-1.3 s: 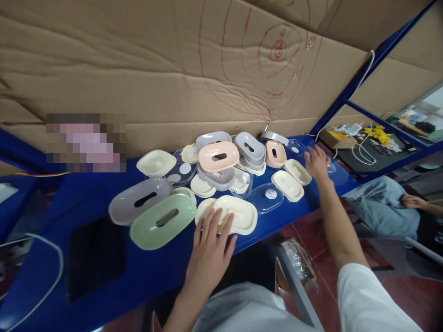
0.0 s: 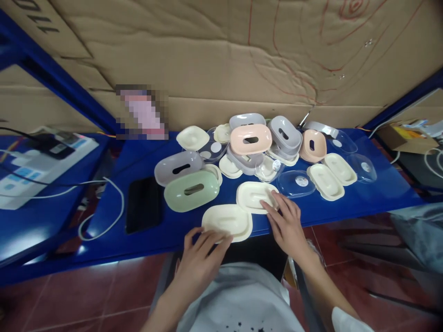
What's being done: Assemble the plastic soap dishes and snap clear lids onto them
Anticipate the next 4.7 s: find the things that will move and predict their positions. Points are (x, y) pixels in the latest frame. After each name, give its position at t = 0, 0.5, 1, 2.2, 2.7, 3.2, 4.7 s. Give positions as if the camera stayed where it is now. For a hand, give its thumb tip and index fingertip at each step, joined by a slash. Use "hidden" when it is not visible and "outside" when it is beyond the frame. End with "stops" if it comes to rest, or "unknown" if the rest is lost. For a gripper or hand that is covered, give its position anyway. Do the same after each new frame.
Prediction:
green soap dish: (192, 191) (192, 191) (197, 200) (228, 212) (225, 213) (228, 214) (205, 204)
large clear lid with sticker: (269, 169) (269, 169) (269, 169) (254, 189) (225, 208) (228, 210) (206, 200)
small cream soap dish base: (258, 197) (238, 193) (238, 193) (238, 193) (238, 193) (238, 193) (263, 208)
left hand: (218, 243)/(231, 239) (216, 243)/(229, 235) (188, 225)/(192, 220) (228, 231)/(214, 201) (228, 232)/(211, 199) (227, 233)/(214, 204) (250, 233)/(261, 222)
right hand: (271, 216)/(260, 200) (243, 237)/(235, 221) (244, 235)/(246, 214) (252, 201)/(253, 181) (230, 234)/(217, 226) (244, 229)/(225, 226) (301, 212)/(298, 195)

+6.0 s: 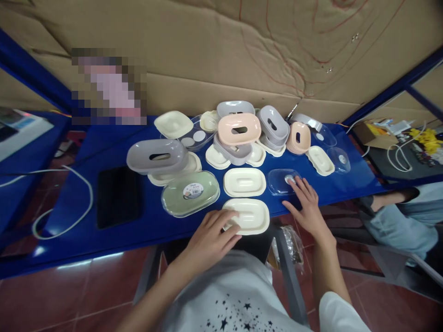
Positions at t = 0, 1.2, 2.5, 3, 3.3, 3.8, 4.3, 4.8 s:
small cream soap dish base: (246, 216) (240, 213) (238, 214) (243, 201) (264, 213) hidden hidden hidden
small grey soap dish: (233, 151) (246, 171) (241, 178) (270, 171) (265, 196) (247, 212) stops
small clear lid with sticker: (284, 182) (296, 181) (296, 181) (296, 181) (296, 181) (282, 191) (271, 183) (249, 208)
left hand: (236, 232)/(238, 230) (233, 227)/(237, 219) (232, 230)/(236, 224) (237, 214)/(240, 207) (254, 216)/(261, 202) (237, 230)/(239, 217) (237, 227)/(240, 211) (234, 225)/(230, 195)
right hand: (285, 201)/(289, 180) (266, 192)/(257, 184) (254, 196)/(238, 188) (277, 194)/(272, 180) (276, 218)/(266, 208) (296, 206)/(292, 193) (267, 201)/(278, 190) (256, 233)/(257, 211)

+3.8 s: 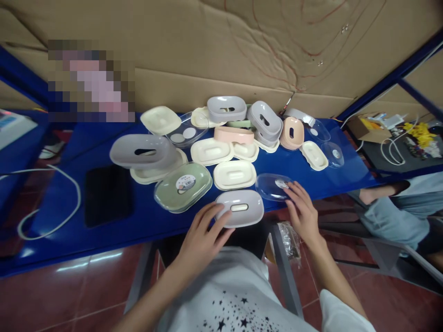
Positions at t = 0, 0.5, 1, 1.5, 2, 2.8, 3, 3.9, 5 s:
small grey soap dish: (239, 207) (241, 204) (238, 206) (232, 205) (231, 210) (285, 167) stops
small clear lid with sticker: (274, 186) (262, 178) (239, 203) (233, 202) (233, 207) (287, 164) stops
small pink soap dish: (291, 133) (291, 133) (291, 133) (291, 133) (291, 133) (291, 133) (292, 130) (240, 228) (271, 192)
small clear lid with sticker: hidden hidden hidden hidden hidden hidden hidden (232, 197) (233, 218)
left hand: (229, 225)/(231, 213) (230, 223)/(232, 207) (226, 221)/(221, 191) (224, 222)/(225, 196) (222, 228)/(216, 208) (213, 219)/(220, 201) (203, 240)/(213, 227) (223, 226)/(220, 198) (221, 232)/(218, 229)
right hand: (288, 201)/(284, 188) (259, 196)/(271, 186) (248, 228)/(249, 207) (251, 226)/(237, 214) (260, 188)/(251, 174) (299, 162)/(294, 151) (283, 140)/(291, 133) (247, 230)/(236, 228) (279, 202)/(274, 185)

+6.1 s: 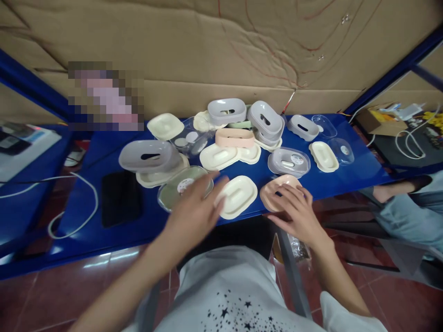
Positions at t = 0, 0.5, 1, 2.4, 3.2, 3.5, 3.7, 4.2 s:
small cream soap dish base: (236, 196) (228, 200) hidden hidden hidden hidden hidden hidden
small pink soap dish: (280, 193) (254, 193) (229, 198) (235, 197) stops
small clear lid with sticker: (200, 144) (200, 144) (200, 144) (200, 144) (200, 144) (202, 151) (201, 143) (230, 193)
left hand: (221, 194)/(223, 177) (222, 218)/(229, 208) (226, 216)/(226, 206) (235, 221)/(225, 194) (229, 221)/(229, 214) (227, 220)/(229, 212) (227, 219)/(229, 211) (230, 221)/(221, 195)
right hand: (270, 215)/(267, 198) (264, 211)/(257, 203) (243, 216)/(234, 210) (241, 180)/(227, 171) (256, 191)/(243, 179) (213, 160)/(202, 150) (218, 155)/(216, 150) (234, 178)/(217, 173)

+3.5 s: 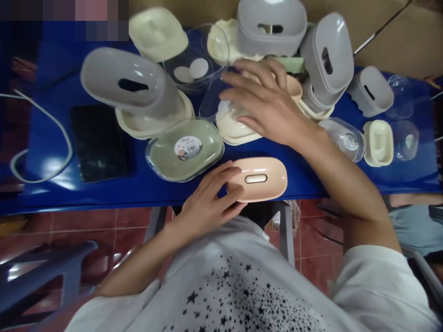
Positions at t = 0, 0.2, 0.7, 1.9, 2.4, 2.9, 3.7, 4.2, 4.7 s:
green soap dish: (185, 151) (185, 151) (185, 151) (185, 151) (185, 151) (185, 151) (188, 154) (197, 176) (280, 186)
large clear lid with sticker: (186, 148) (186, 148) (186, 148) (186, 148) (186, 148) (186, 148) (190, 150) (200, 171) (282, 183)
small pink soap dish: (257, 179) (258, 177) (258, 179) (258, 176) (253, 177) (248, 182) (307, 195) (316, 158) (348, 135)
small clear lid with sticker: (220, 96) (225, 79) (258, 176) (257, 174) (252, 175) (247, 180) (312, 192) (320, 154) (354, 130)
left hand: (239, 200)/(244, 194) (240, 199)/(245, 192) (241, 201)/(239, 171) (243, 200)/(246, 175) (240, 201)/(247, 187) unknown
right hand: (236, 116)/(222, 94) (251, 109)/(250, 99) (270, 156)/(243, 141) (283, 188)/(259, 154) (283, 128)/(273, 123) (272, 205)/(244, 164) (301, 214)/(328, 191) (327, 181)/(338, 164) (276, 207)/(273, 197)

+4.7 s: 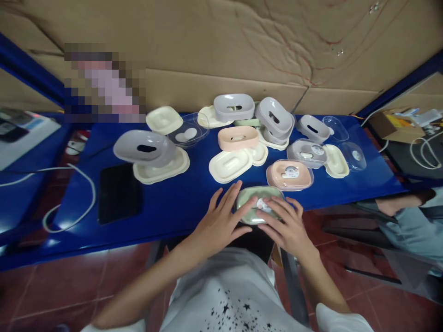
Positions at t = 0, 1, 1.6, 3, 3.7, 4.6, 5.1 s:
green soap dish: (260, 206) (288, 172) stops
large clear lid with sticker: (262, 203) (290, 170) stops
large pink soap dish: (237, 137) (234, 141) (212, 192) (207, 189) (216, 189) (212, 169) (210, 169)
cream soap dish base: (230, 164) (217, 195) (213, 210) hidden hidden hidden hidden
clear lid with round sticker: (190, 130) (190, 130) (190, 130) (205, 130) (225, 155) (213, 165) (211, 165)
left hand: (247, 225)/(253, 199) (202, 215)/(202, 208) (204, 215)/(196, 188) (203, 202)/(208, 188) (212, 204)/(215, 183) (205, 183)/(203, 160) (204, 183)/(207, 163)
right hand: (262, 226)/(254, 215) (243, 151)/(235, 145) (226, 206)/(210, 205) (213, 134)/(210, 127) (234, 133)/(231, 136) (220, 176)/(210, 146) (223, 184)/(204, 154)

